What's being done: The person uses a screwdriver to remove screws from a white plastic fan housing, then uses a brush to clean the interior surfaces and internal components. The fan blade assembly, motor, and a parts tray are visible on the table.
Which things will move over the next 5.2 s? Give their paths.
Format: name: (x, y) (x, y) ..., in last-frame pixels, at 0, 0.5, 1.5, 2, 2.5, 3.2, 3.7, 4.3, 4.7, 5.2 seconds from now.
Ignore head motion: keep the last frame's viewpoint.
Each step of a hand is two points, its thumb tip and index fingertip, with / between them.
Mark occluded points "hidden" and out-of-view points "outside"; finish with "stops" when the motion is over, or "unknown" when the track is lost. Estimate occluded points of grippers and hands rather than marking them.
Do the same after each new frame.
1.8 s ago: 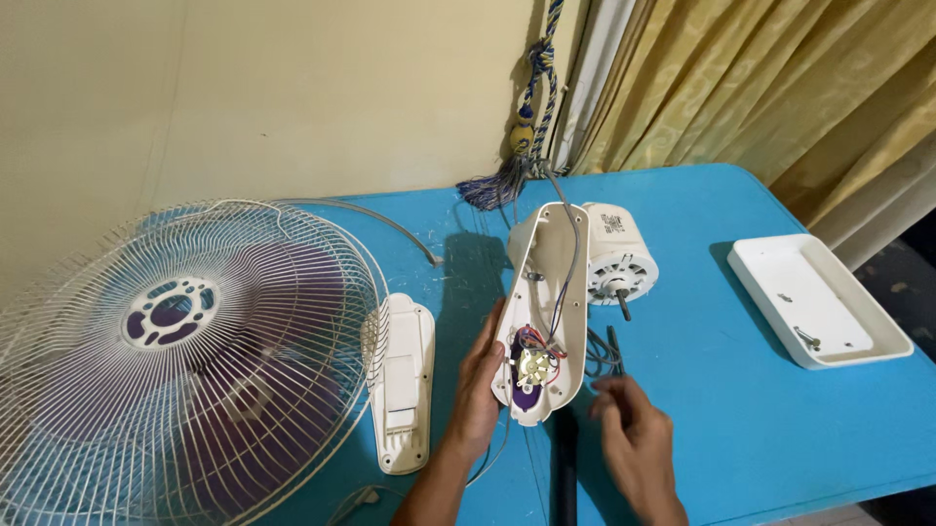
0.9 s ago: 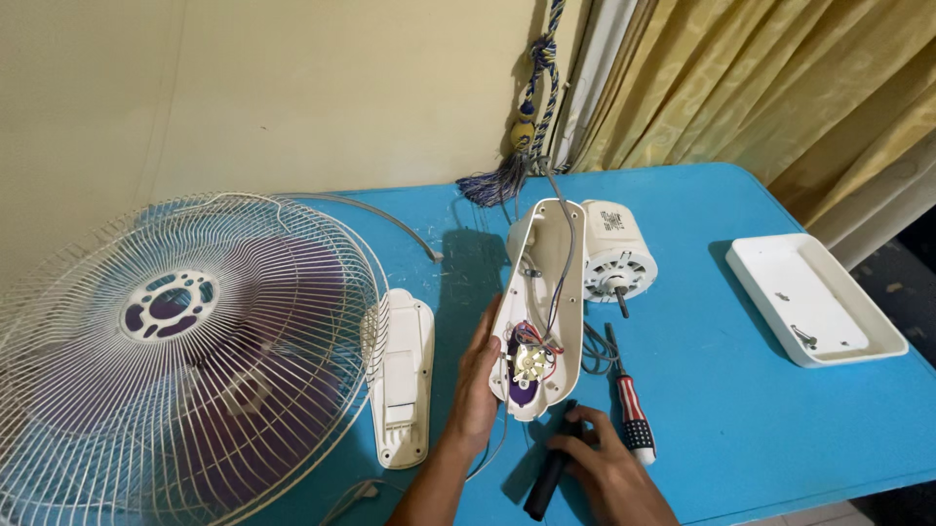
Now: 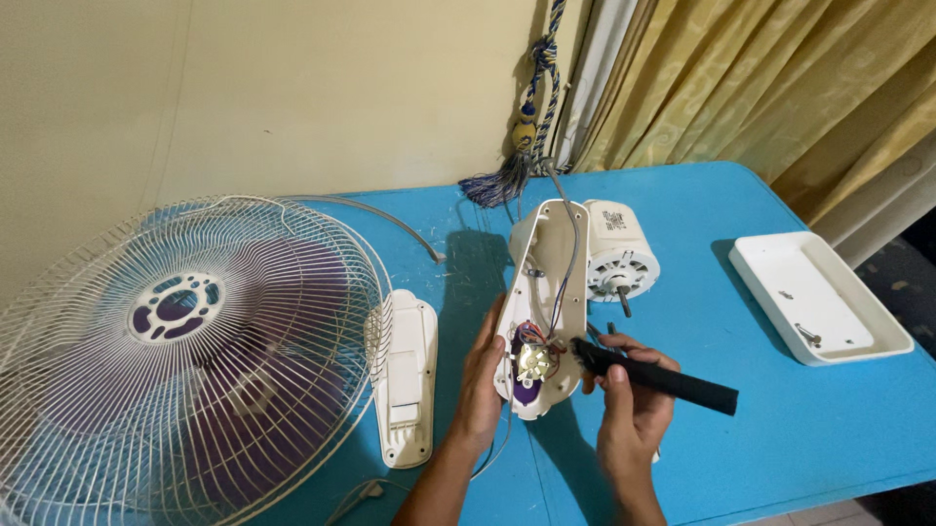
black tube-handled brush: (654, 377) (614, 393) (568, 386) (559, 391) (568, 388) (562, 390) (564, 394) (574, 393) (601, 385) (563, 391)
right hand: (615, 367)/(633, 352) (576, 386)/(589, 371) (540, 394)/(543, 378) (531, 399)/(533, 384) (538, 395)/(539, 381) (530, 399)/(532, 389) (534, 395)/(536, 383) (541, 393)/(540, 388) (568, 387)/(568, 385) (538, 397)/(541, 394)

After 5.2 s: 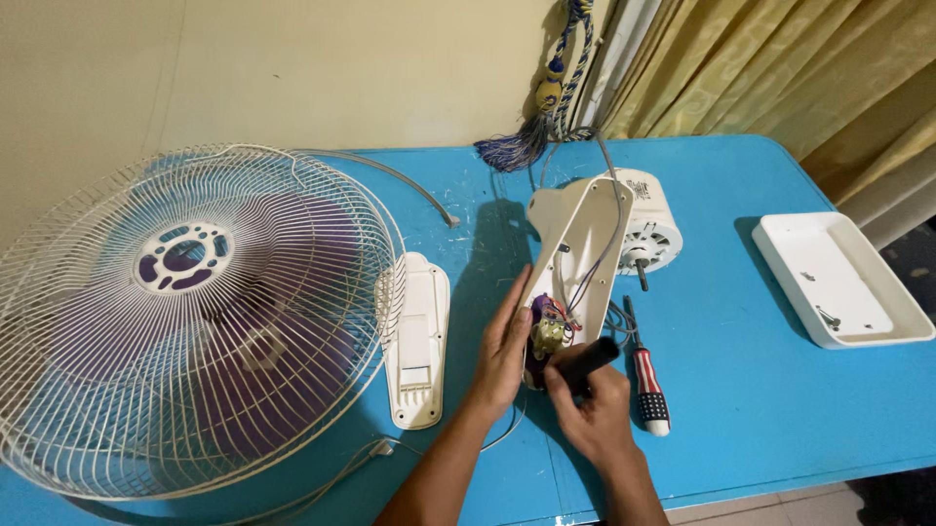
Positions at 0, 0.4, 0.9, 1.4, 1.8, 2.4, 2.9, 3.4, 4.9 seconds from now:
black tube-handled brush: (579, 364) (618, 355) (612, 359) (589, 363) (584, 366) (583, 368) (578, 372) (579, 373) (603, 365)
right hand: (552, 369)/(555, 366) (586, 353)/(589, 352) (576, 359)/(576, 356) (553, 366)/(555, 362) (549, 369)/(549, 366) (547, 371)/(549, 367) (543, 371)/(545, 367) (541, 370)/(545, 363) (565, 361)/(564, 367)

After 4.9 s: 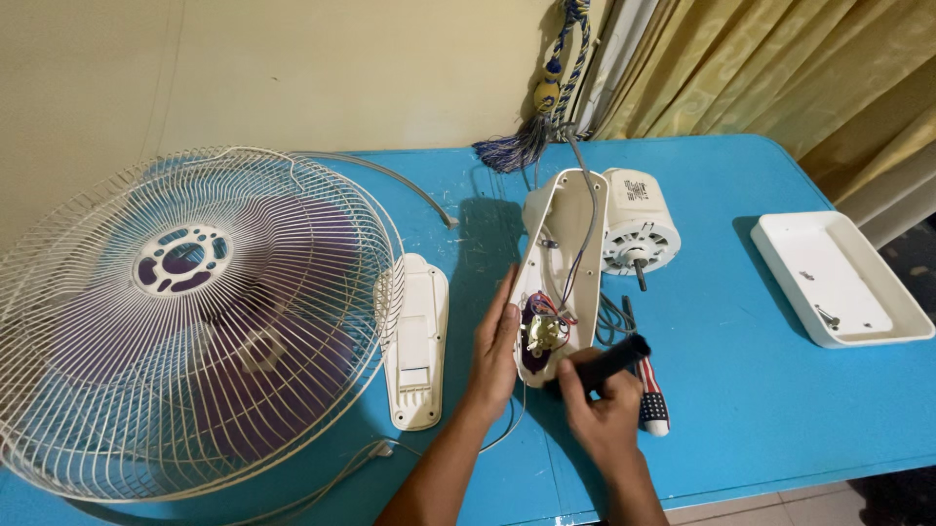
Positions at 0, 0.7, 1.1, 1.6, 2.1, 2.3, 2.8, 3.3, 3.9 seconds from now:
white plastic fan housing with wiring: (562, 279) (570, 284) stops
black tube-handled brush: (601, 365) (617, 357) (601, 356) (599, 361) (603, 360) (574, 376) (620, 353) (600, 353) (605, 358)
right hand: (563, 361)/(562, 367) (584, 352)/(580, 350) (569, 353)/(573, 348) (564, 358)/(562, 356) (569, 358)/(567, 359) (542, 375)/(546, 366) (592, 350)/(585, 353) (573, 358)/(574, 361) (574, 358)/(570, 356)

